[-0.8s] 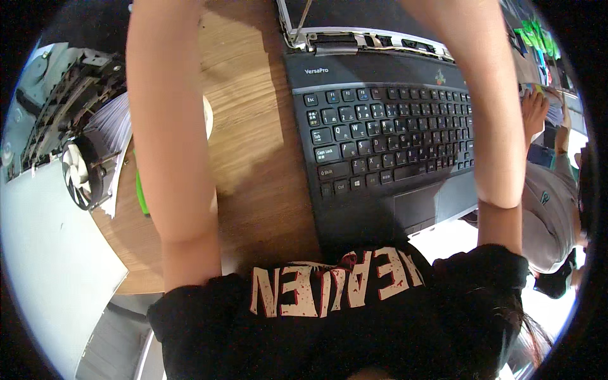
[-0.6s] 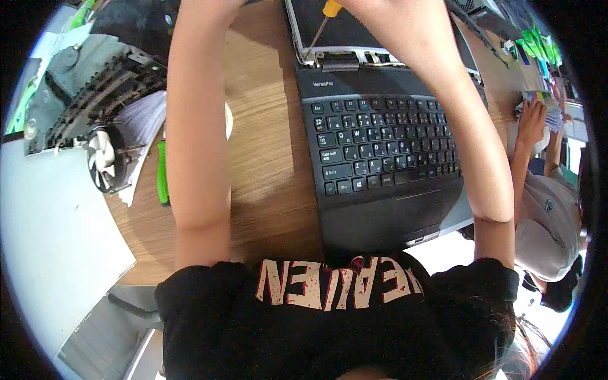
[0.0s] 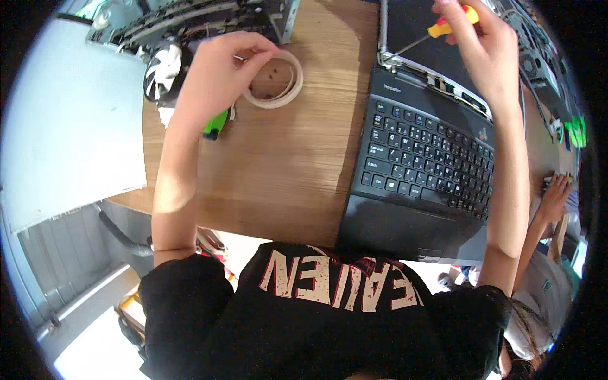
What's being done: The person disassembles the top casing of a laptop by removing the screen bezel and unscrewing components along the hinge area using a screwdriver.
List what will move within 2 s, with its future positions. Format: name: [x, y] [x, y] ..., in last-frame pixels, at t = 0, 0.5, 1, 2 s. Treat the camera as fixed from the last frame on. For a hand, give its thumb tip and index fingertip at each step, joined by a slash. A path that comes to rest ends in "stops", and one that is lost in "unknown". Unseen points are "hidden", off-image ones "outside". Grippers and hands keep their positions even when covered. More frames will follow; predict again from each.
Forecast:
yellow-handled screwdriver: [435, 31] [434, 36] [507, 100] [430, 91]
left hand: [270, 51]/[275, 45] [269, 76]/[265, 70] [315, 67]/[312, 63] [384, 57]/[390, 49]
right hand: outside/[444, 13] [437, 0]/[447, 25] [483, 57]/[466, 58] [417, 87]/[408, 54]

